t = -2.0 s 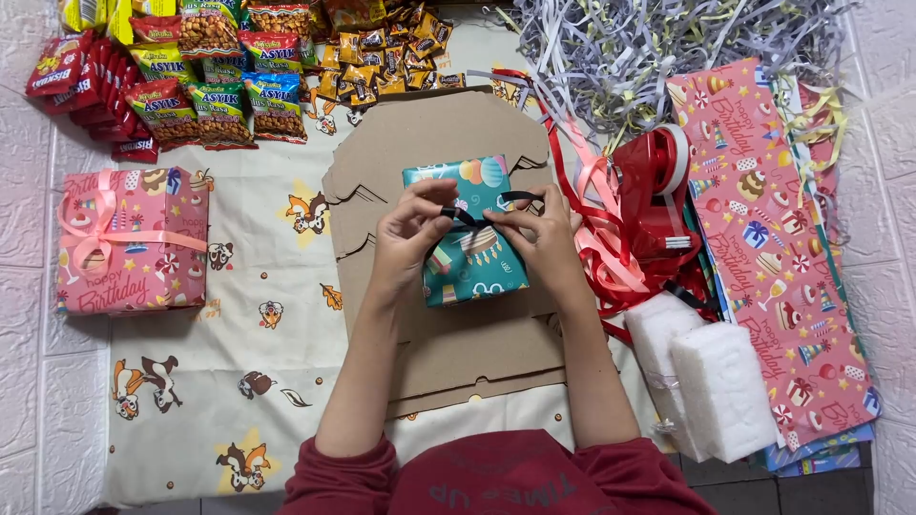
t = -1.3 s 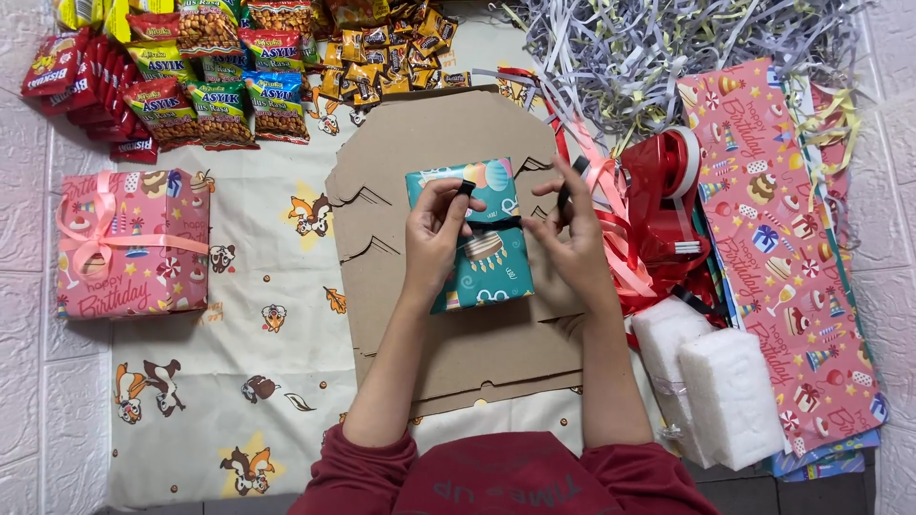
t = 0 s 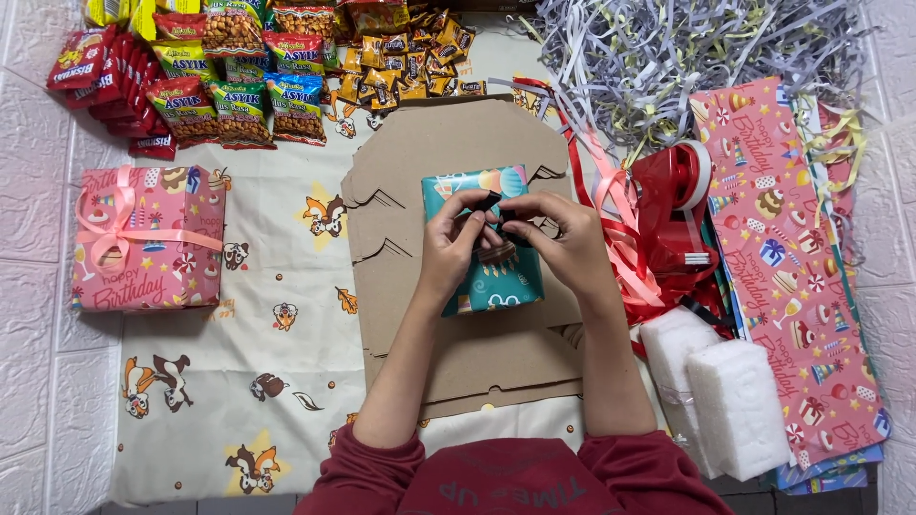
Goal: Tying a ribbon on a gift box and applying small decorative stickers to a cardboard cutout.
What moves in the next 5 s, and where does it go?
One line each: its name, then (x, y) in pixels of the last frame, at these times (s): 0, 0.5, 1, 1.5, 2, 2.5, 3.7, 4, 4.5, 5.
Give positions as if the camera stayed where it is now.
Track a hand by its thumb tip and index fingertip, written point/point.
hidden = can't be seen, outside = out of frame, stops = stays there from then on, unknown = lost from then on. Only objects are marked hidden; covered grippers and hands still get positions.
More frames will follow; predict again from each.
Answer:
black ribbon: (492, 223) (493, 223) (492, 215) (495, 216) (498, 217) (502, 229) (507, 231) (509, 231) (495, 227) (493, 229)
left hand: (478, 214)/(492, 193) (484, 210)/(497, 194) (501, 218)/(504, 205) (486, 217)/(501, 204) (488, 208)/(497, 203) (480, 205)/(493, 200) (499, 215)/(507, 212) (501, 217)/(491, 212) (494, 213)/(478, 219) (494, 216)/(476, 217)
right hand: (504, 225)/(500, 205) (514, 210)/(490, 202) (509, 207)/(485, 195) (497, 214)/(488, 186) (500, 213)/(503, 181) (530, 224)/(527, 212) (512, 214)/(507, 215) (515, 212)/(516, 219) (504, 232)/(497, 220) (506, 230)/(507, 213)

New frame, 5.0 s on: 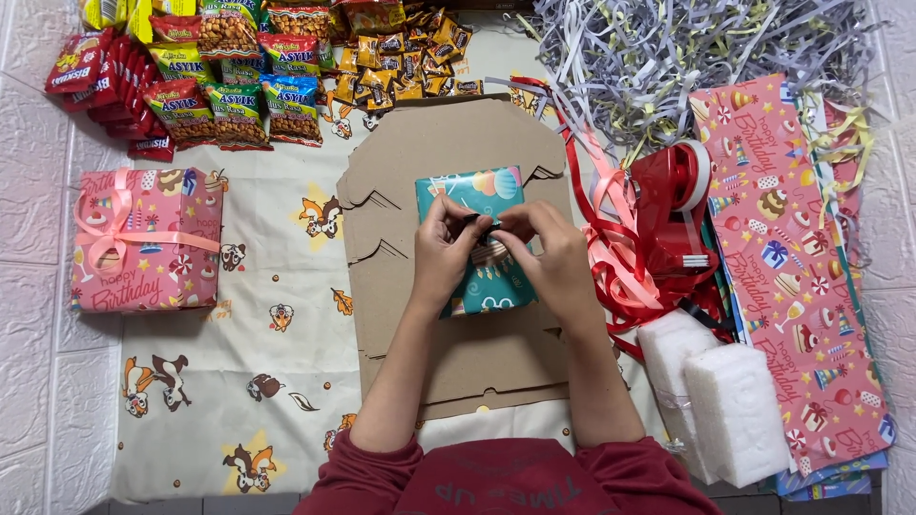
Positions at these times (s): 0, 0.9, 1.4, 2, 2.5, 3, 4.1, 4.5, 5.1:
left hand: (487, 218)/(469, 219) (500, 222)/(478, 227) (486, 216)/(467, 227) (463, 231)/(444, 249) (458, 276)/(435, 291) (454, 314)/(415, 277) (428, 206)/(433, 198) (404, 241)/(401, 216) (410, 284)/(415, 257)
right hand: (497, 233)/(498, 216) (500, 225)/(512, 232) (496, 218)/(499, 193) (497, 201)/(500, 202) (500, 194)/(504, 194) (539, 202)/(534, 186) (516, 195)/(520, 172) (543, 228)/(536, 205) (552, 263)/(524, 244)

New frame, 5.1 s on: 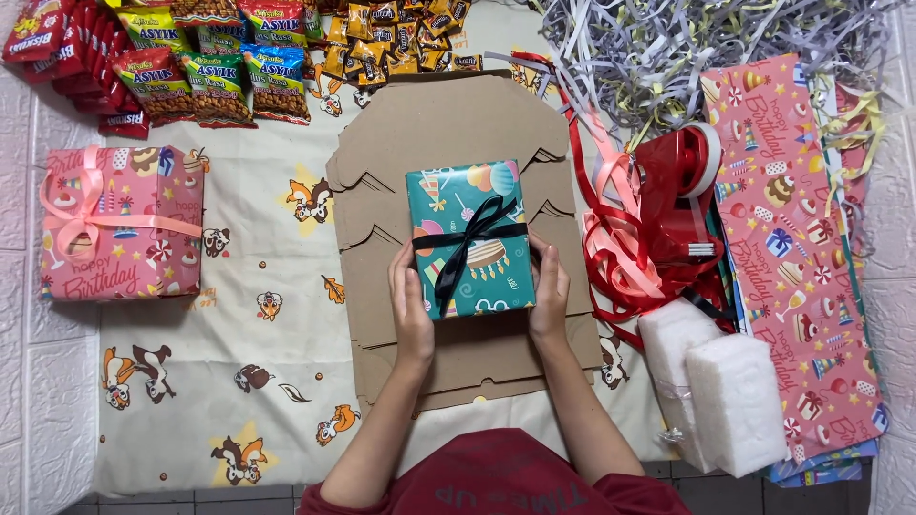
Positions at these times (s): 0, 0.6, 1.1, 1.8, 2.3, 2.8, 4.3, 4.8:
left hand: (407, 274)/(412, 245) (457, 307)/(437, 286) (442, 290)/(432, 296) (502, 218)/(482, 208) (478, 188)/(471, 183) (477, 192)/(474, 175) (393, 166)/(421, 153) (349, 167)/(375, 152)
right hand: (556, 253)/(526, 232) (523, 262)/(502, 244) (517, 262)/(476, 243) (510, 260)/(480, 248) (512, 255)/(482, 231) (511, 256)/(481, 232) (532, 251)/(536, 194) (562, 248)/(552, 195)

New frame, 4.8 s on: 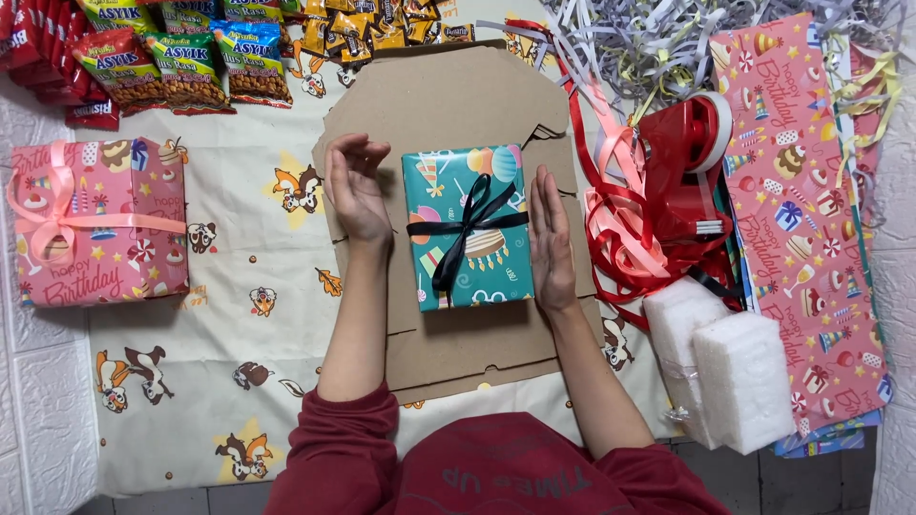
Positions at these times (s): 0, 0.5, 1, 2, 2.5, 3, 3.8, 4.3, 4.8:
left hand: (333, 153)/(360, 136) (339, 161)/(364, 152) (338, 160)/(364, 151) (342, 160)/(370, 153) (348, 164)/(379, 158) (350, 161)/(379, 156) (378, 217)/(373, 185) (413, 240)/(397, 182) (406, 248)/(403, 223)
right hand: (563, 233)/(551, 176) (465, 324)/(472, 293) (511, 275)/(500, 264) (524, 255)/(521, 249) (536, 247)/(540, 225) (447, 283)/(487, 189) (546, 250)/(540, 190) (531, 267)/(538, 188) (494, 324)/(551, 200)

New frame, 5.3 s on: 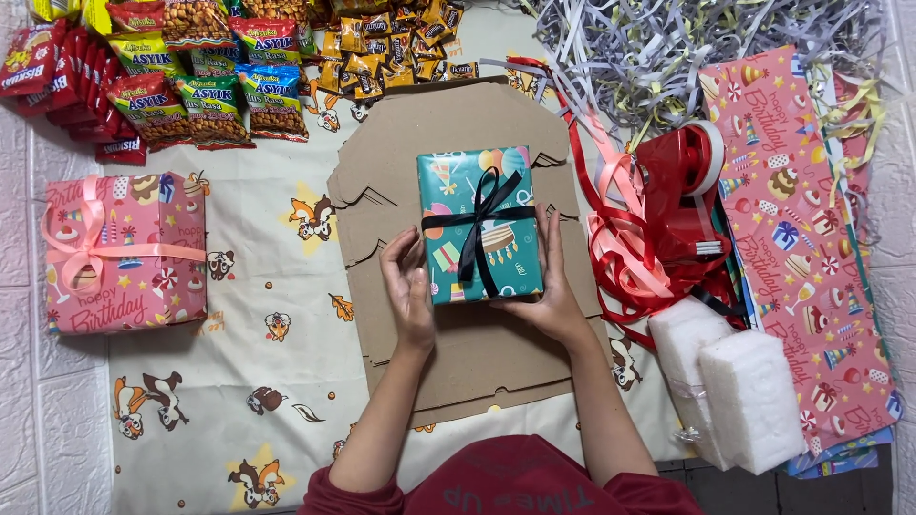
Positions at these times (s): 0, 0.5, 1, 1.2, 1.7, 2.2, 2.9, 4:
left hand: (421, 271)/(409, 235) (435, 274)/(420, 236) (418, 264)/(402, 213) (415, 265)/(406, 210) (430, 274)/(412, 216) (434, 272)/(421, 228) (392, 234)/(385, 200) (371, 238)/(379, 194)
right hand: (486, 309)/(560, 211) (491, 310)/(550, 214) (560, 270)/(565, 208) (564, 257)/(557, 211) (569, 264)/(536, 225) (548, 239)/(534, 223) (541, 245)/(541, 222) (517, 256)/(540, 205)

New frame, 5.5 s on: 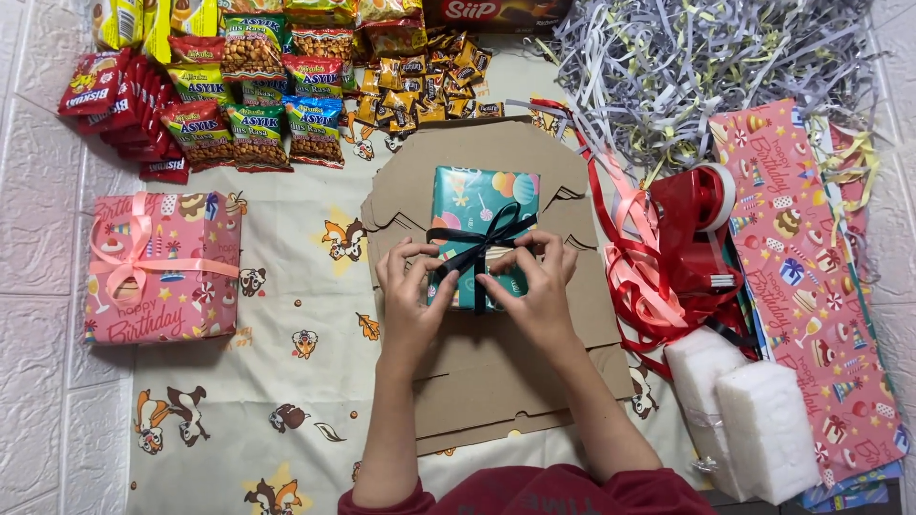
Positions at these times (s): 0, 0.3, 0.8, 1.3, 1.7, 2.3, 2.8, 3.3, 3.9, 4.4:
teal wrapped gift box: (484, 239) (484, 236) (485, 235) (485, 238) (484, 239) (486, 238) (487, 238) (488, 239) (486, 241) (459, 242)
left hand: (457, 274)/(447, 275) (452, 270)/(442, 281) (472, 280)/(477, 276) (472, 277)/(478, 276) (471, 277)/(478, 278) (448, 283)/(469, 258) (471, 281)/(439, 221) (455, 284)/(420, 217) (449, 270)/(426, 214) (418, 274)/(392, 213)
right hand: (479, 278)/(500, 271) (482, 273)/(488, 257) (481, 275)/(475, 248) (516, 233)/(511, 213) (517, 209)/(507, 175) (535, 203)/(546, 171) (485, 302)/(477, 281) (550, 280)/(532, 250) (538, 266)/(539, 219) (507, 259)/(514, 228)

